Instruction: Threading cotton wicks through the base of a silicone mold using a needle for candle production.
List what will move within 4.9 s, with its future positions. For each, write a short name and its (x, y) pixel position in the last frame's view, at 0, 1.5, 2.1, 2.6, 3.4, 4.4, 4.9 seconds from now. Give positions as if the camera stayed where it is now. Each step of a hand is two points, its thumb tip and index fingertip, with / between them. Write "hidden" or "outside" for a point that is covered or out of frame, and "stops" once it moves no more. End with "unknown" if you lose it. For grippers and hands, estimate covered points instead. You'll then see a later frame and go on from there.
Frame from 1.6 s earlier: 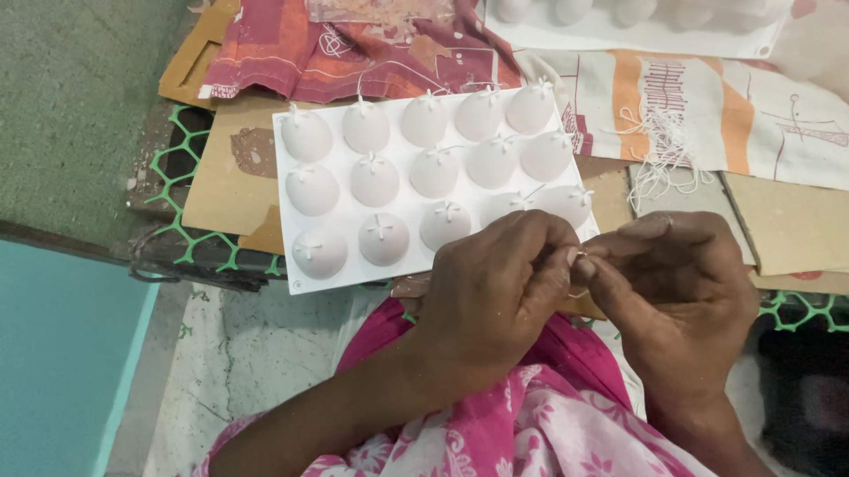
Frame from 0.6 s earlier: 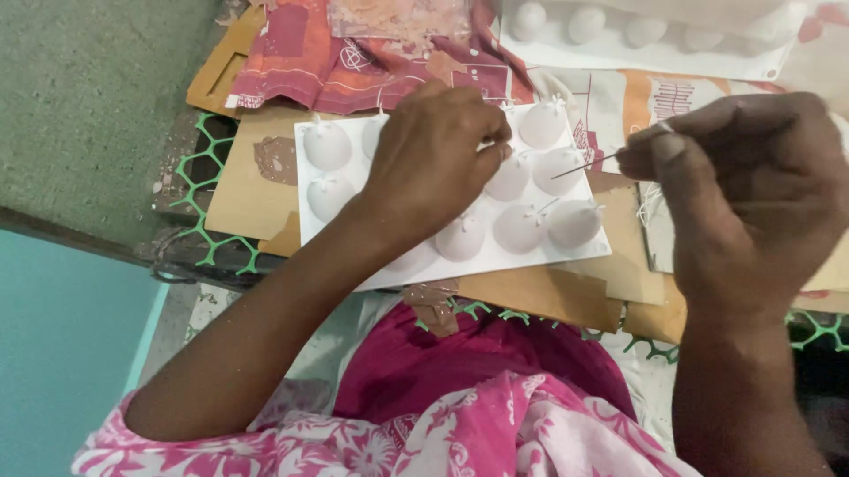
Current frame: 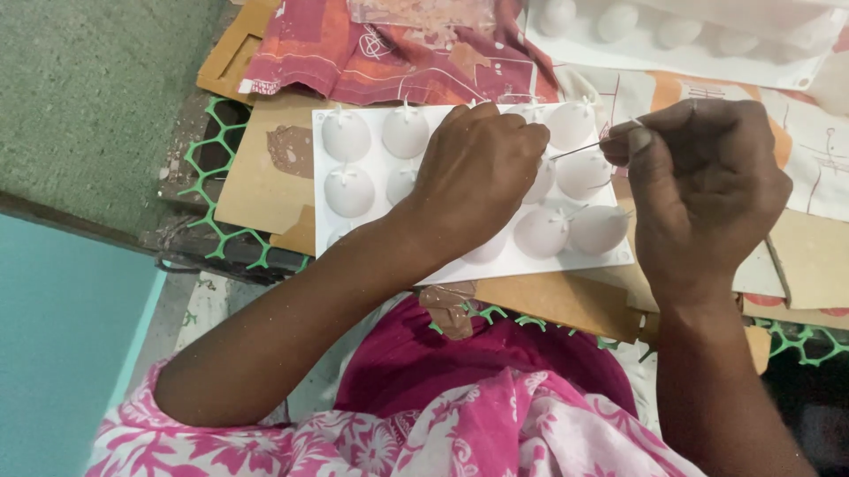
white silicone egg mold: (471, 193) (510, 159) (497, 161) (477, 166) (478, 180) stops
metal needle: (581, 150) hidden (502, 83) (580, 114) (707, 166) (620, 210) (612, 221)
white cotton wick: (635, 123) (478, 43) hidden hidden (683, 239) (601, 270) (605, 252)
left hand: (528, 155)/(525, 159) (489, 90)/(470, 92) (493, 118)/(481, 106) (498, 127)/(483, 115) (570, 228)/(574, 212) (617, 242)/(607, 231) (616, 242)/(597, 237)
right hand: (643, 124)/(667, 127) (540, 167)/(561, 127) (577, 175)/(590, 142) (652, 220)/(660, 205) (699, 248)/(686, 244) (610, 280)/(595, 268) (619, 263)/(608, 258)

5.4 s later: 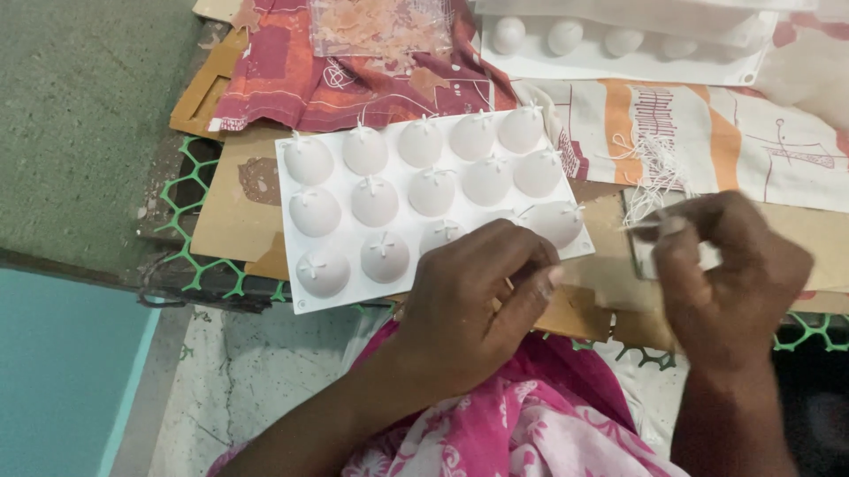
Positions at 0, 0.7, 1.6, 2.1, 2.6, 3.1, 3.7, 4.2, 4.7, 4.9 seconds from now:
white silicone egg mold: (431, 203) (431, 203) (429, 163) (404, 111) (411, 112) (410, 111) (417, 114) (423, 114) (429, 123) (429, 121)
metal needle: (639, 227) hidden (759, 164) (517, 77) (432, 104) (433, 129) (470, 129) (462, 137) (455, 144) (461, 150)
left hand: (557, 276)/(546, 269) (520, 267)/(514, 260) (458, 114)/(457, 111) (382, 52)/(412, 46) (392, 75)/(411, 49) (390, 82)/(407, 50) (400, 71)/(417, 51) (413, 87)/(429, 47) (416, 76)/(445, 67) (414, 77)/(434, 60)
right hand: (683, 212)/(666, 228) (609, 239)/(592, 233) (691, 221)/(693, 214) (491, 113)/(485, 96) (441, 112)/(447, 103) (448, 113)/(459, 105) (466, 117)/(486, 110) (476, 123)/(470, 107) (470, 130)/(480, 125) (464, 130)/(478, 126)

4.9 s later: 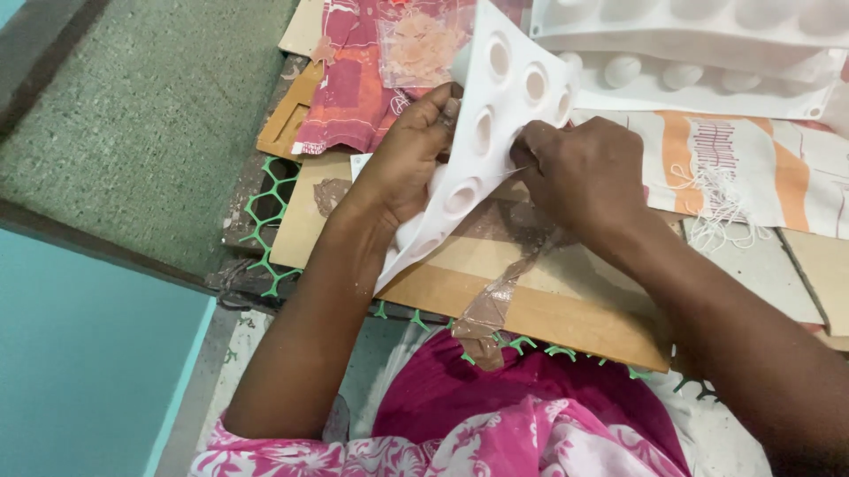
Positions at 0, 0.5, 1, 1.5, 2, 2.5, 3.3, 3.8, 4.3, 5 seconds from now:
white silicone egg mold: (483, 146) (487, 146) (482, 142) (489, 147) (491, 147) (490, 145) (493, 146) (490, 150) (493, 152) (493, 213)
metal needle: (512, 172) (523, 173) (536, 173) (513, 185) (553, 197) (544, 191) (538, 193) (558, 177) (523, 193) hidden
left hand: (472, 106)/(490, 90) (482, 125)/(496, 97) (465, 121)/(479, 87) (475, 124)/(488, 99) (474, 125)/(486, 100) (477, 131)/(492, 90) (476, 132)/(485, 110) (474, 136)/(487, 106) (475, 124)/(488, 109) (539, 178)/(523, 170)
right hand: (516, 154)/(529, 150) (510, 158)/(515, 145) (525, 150)/(534, 144) (517, 151)/(531, 151) (536, 167)/(540, 159) (534, 160)/(532, 148) (536, 174)/(548, 161) (544, 165)/(553, 161) (532, 176)/(527, 167) (774, 291)/(761, 278)

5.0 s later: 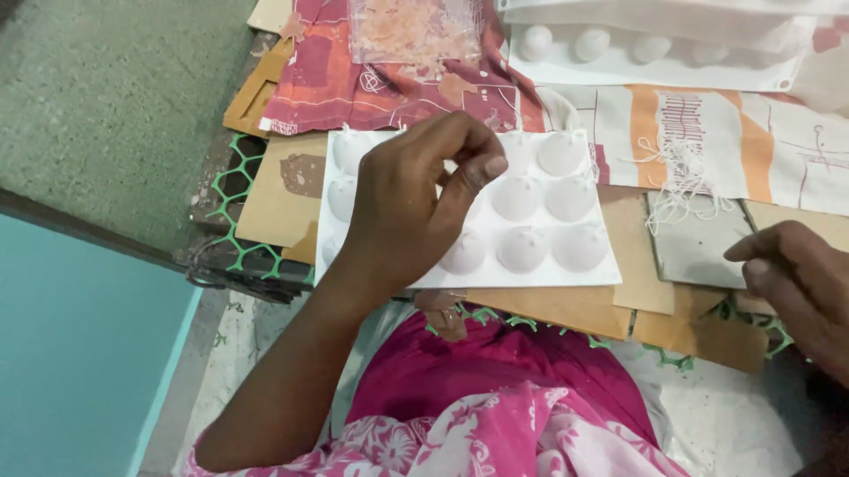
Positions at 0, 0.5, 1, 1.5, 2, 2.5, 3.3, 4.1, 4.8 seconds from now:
metal needle: hidden hidden hidden hidden hidden hidden (580, 219) (559, 221) (583, 241)
white cotton wick: hidden hidden hidden hidden (734, 208) (766, 189) (634, 280) (589, 276) (607, 257)
left hand: (506, 159)/(492, 152) (598, 320)/(608, 306) (550, 301)/(557, 287) (585, 310)/(590, 303) (577, 318)/(583, 308) (574, 303)/(578, 294) (589, 273)/(603, 237) (590, 254)/(575, 253) (583, 277)/(568, 264)
right hand: (746, 272)/(735, 261) (590, 337)/(586, 335) (738, 210)/(744, 196) (698, 209)/(718, 204) (738, 204)/(738, 188) (791, 168)/(791, 165) (639, 275)/(627, 279) (591, 282)/(593, 253) (616, 255)/(614, 249)

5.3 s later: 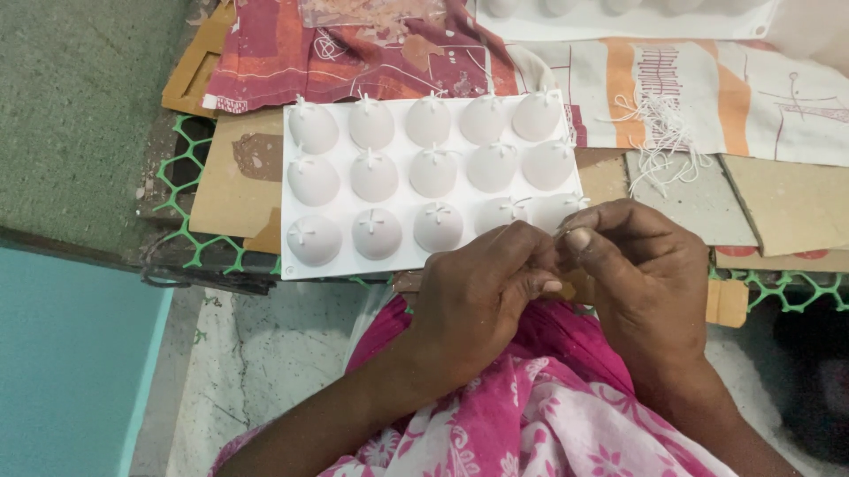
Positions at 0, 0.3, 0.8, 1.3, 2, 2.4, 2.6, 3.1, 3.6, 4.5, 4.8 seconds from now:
metal needle: (556, 237) (556, 237) hidden hidden hidden hidden hidden hidden hidden hidden (464, 77)
white cotton wick: (566, 238) (565, 238) (579, 266) (572, 265) (556, 248) (547, 247) (543, 249) (545, 243) (539, 255) outside (528, 32)
left hand: (563, 279)/(541, 254) (560, 280)/(541, 255) (556, 278)/(538, 256) (551, 276)/(533, 258) (548, 272)/(532, 241) (545, 251)/(539, 235) (551, 249)/(529, 239) (545, 248)/(532, 236) (537, 255)/(523, 248) (406, 53)/(398, 45) (388, 64)/(374, 66)
right hand: (577, 237)/(576, 232) (574, 237)/(571, 231) (577, 237)/(568, 236) (572, 239)/(566, 237) (569, 240)/(610, 207) (562, 247)/(622, 219) (558, 254)/(616, 218) (559, 256)/(593, 223) (543, 260)/(549, 248) outside (504, 34)/(518, 21)

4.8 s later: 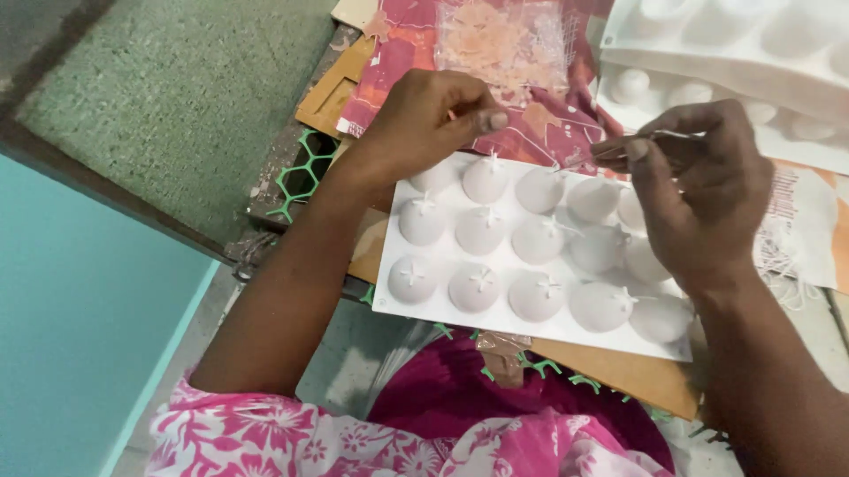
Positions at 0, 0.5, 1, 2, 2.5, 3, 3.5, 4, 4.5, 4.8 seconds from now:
white silicone egg mold: (537, 245) (524, 231) (526, 234) (528, 234) (561, 275) (523, 324) (509, 329) (506, 326) (510, 323) (533, 313)
metal needle: (588, 158) (572, 153) (575, 154) (572, 163) (579, 230) (586, 306) hidden hidden hidden (690, 248)
white cotton wick: (670, 135) (651, 134) (654, 135) hidden hidden hidden hidden hidden hidden (631, 277)
left hand: (503, 122)/(487, 120) (541, 164)/(527, 158) (535, 162)/(527, 148) (535, 160)/(537, 149) (551, 290)/(556, 213) (583, 374)/(586, 348) (581, 381)/(582, 356) (570, 371)/(567, 360) (586, 373)/(584, 340) (571, 347)/(589, 322)
right hand: (643, 130)/(663, 123) (629, 132)/(650, 128) (631, 133)/(648, 128) (594, 163)/(594, 141) (620, 266)/(617, 235) (617, 306)/(614, 275) (601, 322)/(600, 296) (584, 308)/(594, 293) (608, 285)/(619, 280) (728, 226)/(737, 243)

